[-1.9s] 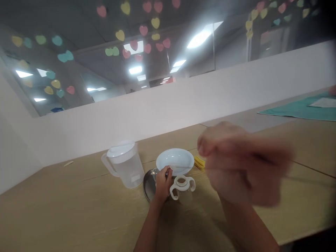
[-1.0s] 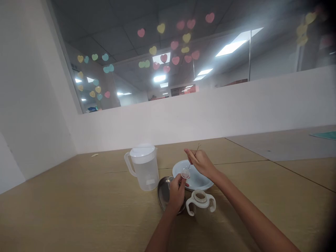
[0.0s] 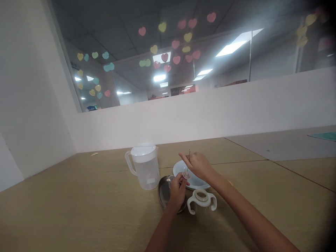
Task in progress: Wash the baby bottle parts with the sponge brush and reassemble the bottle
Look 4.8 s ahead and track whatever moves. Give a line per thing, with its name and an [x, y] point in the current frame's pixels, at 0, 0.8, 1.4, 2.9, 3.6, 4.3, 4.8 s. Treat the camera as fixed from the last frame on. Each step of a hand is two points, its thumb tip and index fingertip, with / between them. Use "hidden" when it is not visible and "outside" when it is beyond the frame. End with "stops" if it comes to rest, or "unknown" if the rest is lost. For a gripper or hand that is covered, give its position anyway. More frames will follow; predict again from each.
thin wire straw brush: [189, 158] hidden hidden [198, 164] [192, 167] hidden hidden
left hand: [187, 176]/[190, 178] [187, 175]/[188, 178] [186, 173]/[189, 177] [187, 176]/[188, 177] [190, 179]/[188, 180] [191, 179]/[190, 180] [178, 184]/[182, 182]
right hand: [183, 156]/[186, 158] [178, 162]/[179, 162] [179, 164]/[180, 167] [204, 152]/[208, 160] [200, 162]/[192, 156] [189, 180]/[179, 169] [193, 181]/[184, 171]

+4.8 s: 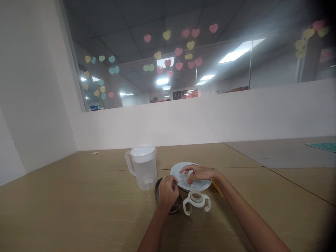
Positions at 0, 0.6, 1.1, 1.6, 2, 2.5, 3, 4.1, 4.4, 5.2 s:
clear bottle insert with weighted straw: [184, 177] [186, 168] [188, 165] [189, 167] [189, 166] [194, 184] [194, 195] stops
white collar ring with nipple: hidden [174, 193] [171, 184] [174, 176] [174, 172] [173, 172] [179, 178] [202, 178] [200, 187] [200, 192]
left hand: [174, 185]/[178, 183] [170, 190]/[175, 188] [167, 181]/[168, 181] [170, 177]/[170, 175] [170, 176]/[171, 173] [169, 176]/[170, 171] [176, 182]/[177, 178] [202, 204]/[202, 191] [199, 198]/[201, 193] [198, 202]/[191, 186]
right hand: [188, 182]/[181, 173] [184, 172]/[180, 165] [185, 167]/[179, 160] [186, 170]/[178, 161] [186, 167]/[180, 161] [190, 181]/[180, 171] [180, 185]/[175, 175] [196, 177]/[199, 175] [199, 187]/[197, 182] [200, 196]/[195, 188]

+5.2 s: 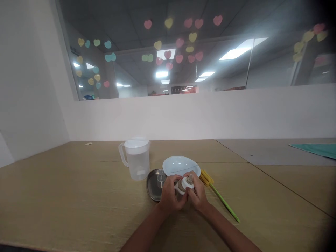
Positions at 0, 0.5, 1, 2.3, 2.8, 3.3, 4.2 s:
left hand: [186, 191]/[181, 177] [187, 194]/[178, 169] [187, 194]/[181, 175] unknown
right hand: [188, 186]/[184, 179] [182, 184]/[180, 180] [180, 185]/[182, 182] unknown

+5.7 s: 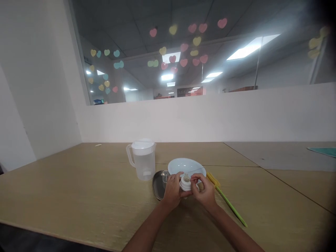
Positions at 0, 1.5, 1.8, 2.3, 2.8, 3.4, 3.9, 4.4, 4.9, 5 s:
clear bottle cap: [165, 178] [166, 175] [166, 178] [190, 179] stops
left hand: [192, 189]/[184, 173] [171, 174]/[169, 165] [167, 180]/[166, 170] [190, 186]/[188, 171] [188, 186]/[186, 173] [189, 187]/[186, 174] [188, 188]/[184, 174] [188, 188]/[183, 174] [194, 198]/[183, 172] [194, 197]/[184, 172]
right hand: [193, 180]/[192, 178] [184, 182]/[188, 175] [185, 183]/[188, 176] [186, 184]/[190, 172] [185, 182]/[190, 181] [185, 184]/[187, 177] [184, 184]/[186, 177] [185, 185]/[187, 182] [184, 183]/[190, 184] [184, 183]/[192, 185]

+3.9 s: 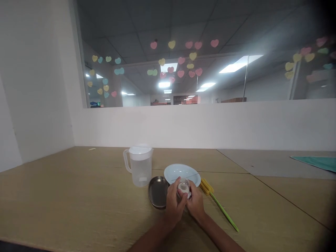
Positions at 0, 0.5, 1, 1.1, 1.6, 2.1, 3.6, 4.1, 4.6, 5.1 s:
clear bottle cap: [184, 185] [183, 185] [184, 184] [185, 184] [188, 185] [197, 176] hidden hidden hidden hidden
clear baby bottle with white handles: [184, 198] [184, 197] [183, 198] [184, 198] [184, 198] [182, 197] [190, 194] [183, 199] stops
left hand: [184, 193]/[179, 179] [183, 193]/[179, 179] [189, 203]/[178, 177] [189, 202]/[179, 177] [190, 205]/[183, 180] [188, 202]/[180, 177] unknown
right hand: [180, 189]/[181, 182] [181, 190]/[182, 187] [179, 188]/[185, 189] [179, 188]/[187, 190] [183, 186]/[189, 191] [195, 181]/[201, 171] [190, 180]/[189, 182] [187, 182]/[184, 180] [182, 191]/[181, 182] [180, 189]/[178, 183]

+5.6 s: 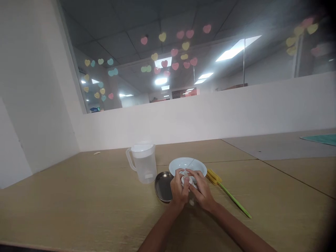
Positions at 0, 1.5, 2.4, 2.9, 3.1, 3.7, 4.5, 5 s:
white collar ring with nipple: [187, 180] [187, 176] [209, 164] [194, 169] [197, 170] [195, 173] [189, 175] [189, 175]
left hand: [187, 176]/[186, 172] [195, 191]/[186, 173] [197, 191]/[183, 170] [198, 191]/[185, 171] [197, 189]/[186, 172] [196, 188]/[186, 172] [154, 168]/[136, 165] [153, 169]/[134, 166]
right hand: [189, 182]/[186, 171] [189, 178]/[187, 164] [203, 165]/[213, 161] [194, 173]/[195, 166] [195, 173]/[195, 165] [203, 172]/[197, 165] [195, 174]/[192, 172] [198, 159]/[197, 155]

